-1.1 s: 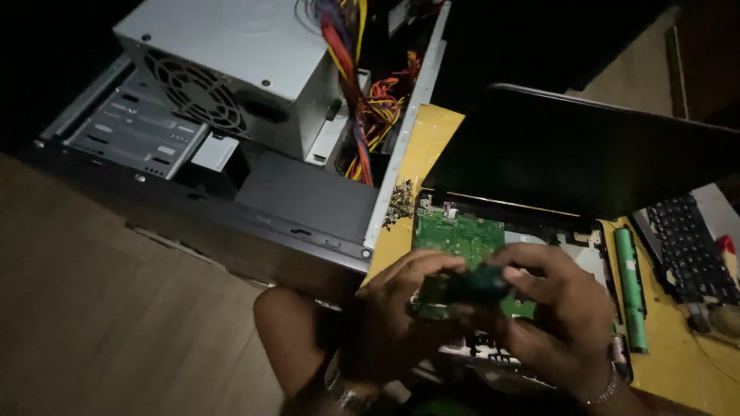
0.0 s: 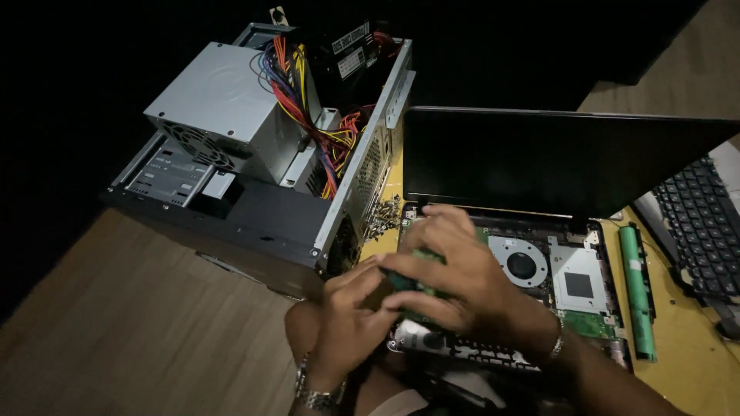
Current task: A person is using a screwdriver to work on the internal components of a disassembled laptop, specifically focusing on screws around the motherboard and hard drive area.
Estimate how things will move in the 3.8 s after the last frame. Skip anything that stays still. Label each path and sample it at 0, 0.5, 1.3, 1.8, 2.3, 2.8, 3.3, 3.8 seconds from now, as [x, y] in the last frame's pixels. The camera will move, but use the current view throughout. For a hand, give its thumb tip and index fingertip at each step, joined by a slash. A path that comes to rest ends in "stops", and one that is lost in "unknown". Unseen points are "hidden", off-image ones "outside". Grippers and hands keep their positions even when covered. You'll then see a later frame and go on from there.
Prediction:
green-handled screwdriver: [400, 282] [400, 283] [409, 291] [399, 278] [424, 282] [517, 284] [621, 310] [646, 323]
left hand: [402, 288]/[396, 275] [399, 300]/[391, 306] [411, 305]/[410, 278] [399, 298]/[404, 284] [409, 314]/[406, 271] [425, 334]/[417, 292] [478, 326]/[478, 319] [515, 355]/[514, 342]
right hand: [387, 303]/[383, 263] [388, 303]/[381, 261] [387, 309]/[393, 265] [382, 301]/[380, 261] [400, 297]/[398, 248] [510, 293]/[533, 240] [607, 299]/[640, 270] [656, 308]/[665, 285]

